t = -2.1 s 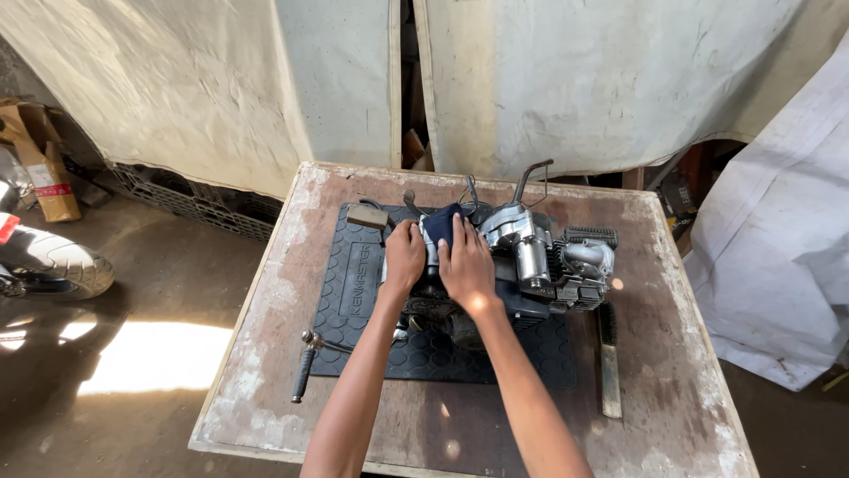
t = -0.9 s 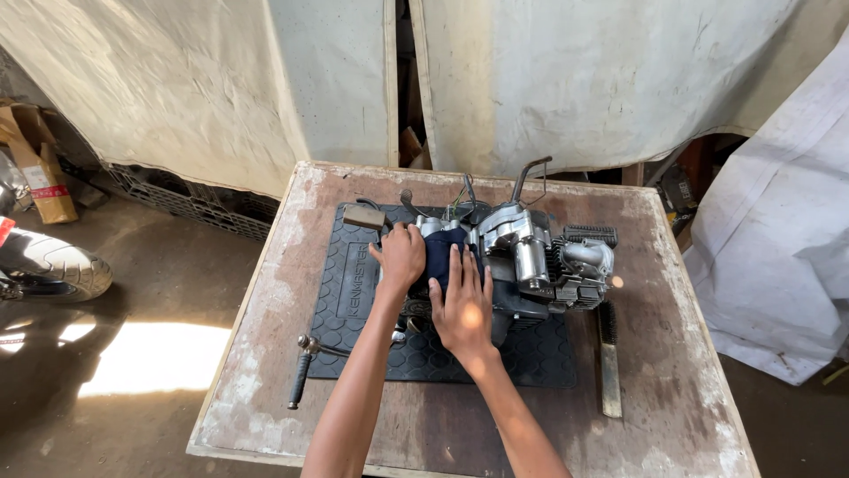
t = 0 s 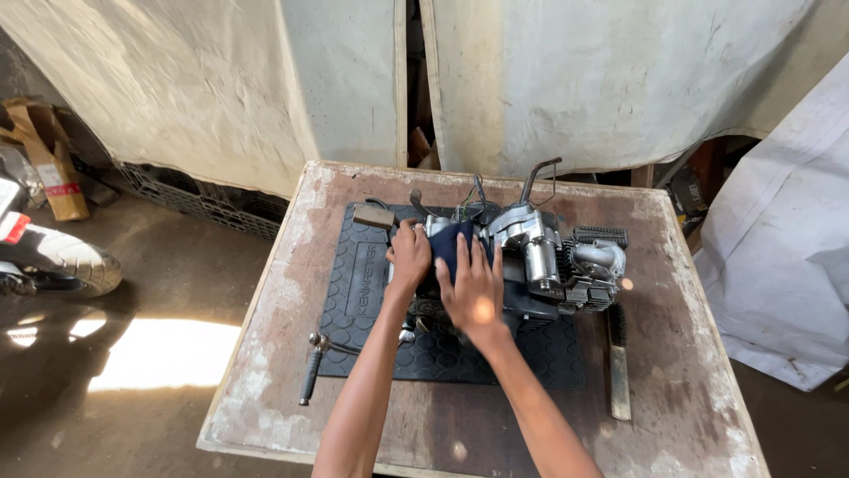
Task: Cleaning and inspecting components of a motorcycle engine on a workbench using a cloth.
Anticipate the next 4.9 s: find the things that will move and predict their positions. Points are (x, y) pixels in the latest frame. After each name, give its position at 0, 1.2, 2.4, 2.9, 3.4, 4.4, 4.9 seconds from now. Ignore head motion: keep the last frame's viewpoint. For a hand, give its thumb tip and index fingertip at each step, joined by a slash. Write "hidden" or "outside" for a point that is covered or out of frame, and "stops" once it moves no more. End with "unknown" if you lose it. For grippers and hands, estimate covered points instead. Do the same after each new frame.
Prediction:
dark blue cloth: (452, 246) (454, 257) (455, 248) (467, 237) (466, 230) (458, 248) (464, 237)
right hand: (438, 261)/(459, 234) (446, 278)/(459, 247) (442, 264)/(459, 236) (444, 245)/(459, 219) (445, 237)/(460, 215) (450, 270)/(461, 240) (445, 255)/(458, 227)

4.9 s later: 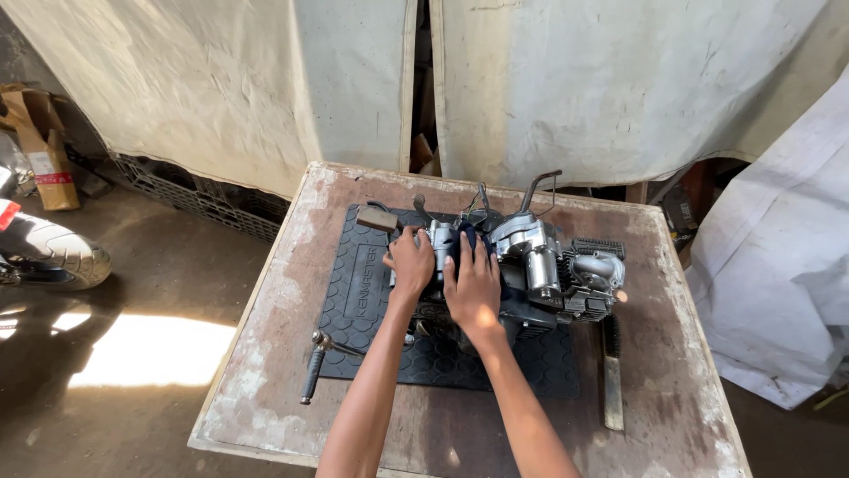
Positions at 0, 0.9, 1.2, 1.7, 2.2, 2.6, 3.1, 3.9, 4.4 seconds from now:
left hand: (418, 231)/(423, 229) (421, 228)/(421, 230) (423, 226)/(422, 231) (419, 230)/(425, 227) (416, 238)/(426, 222) (425, 228)/(420, 220) (439, 231)/(420, 224) stops

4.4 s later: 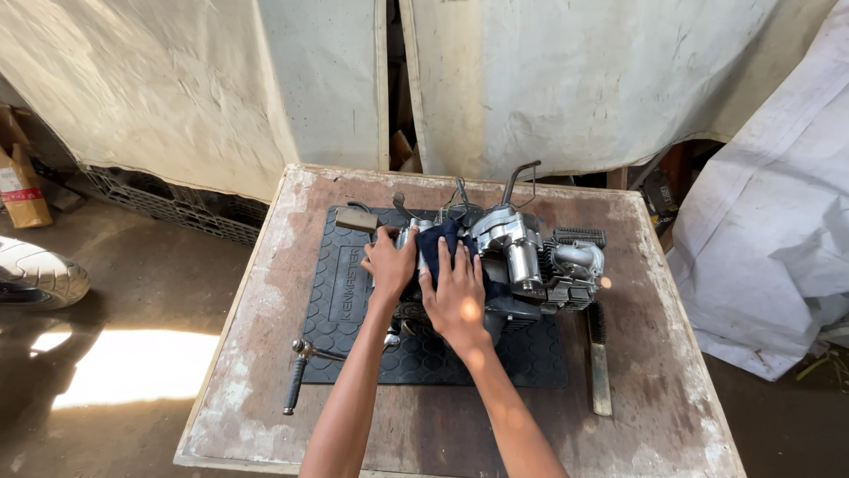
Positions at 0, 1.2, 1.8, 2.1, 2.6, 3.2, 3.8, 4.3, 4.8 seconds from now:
dark blue cloth: (440, 247) (443, 244) (446, 245) (454, 237) (442, 248) (439, 241) (446, 238) (435, 232) (422, 232)
left hand: (413, 226)/(398, 233) (411, 225)/(400, 233) (406, 227)/(391, 223) (462, 227)/(449, 207) (456, 274)/(447, 237) (455, 270)/(452, 232) (463, 258)/(448, 219) (453, 233)/(427, 208) (431, 244)/(434, 218)
right hand: (424, 268)/(443, 237) (459, 232)/(462, 207) (490, 213)/(500, 204) stops

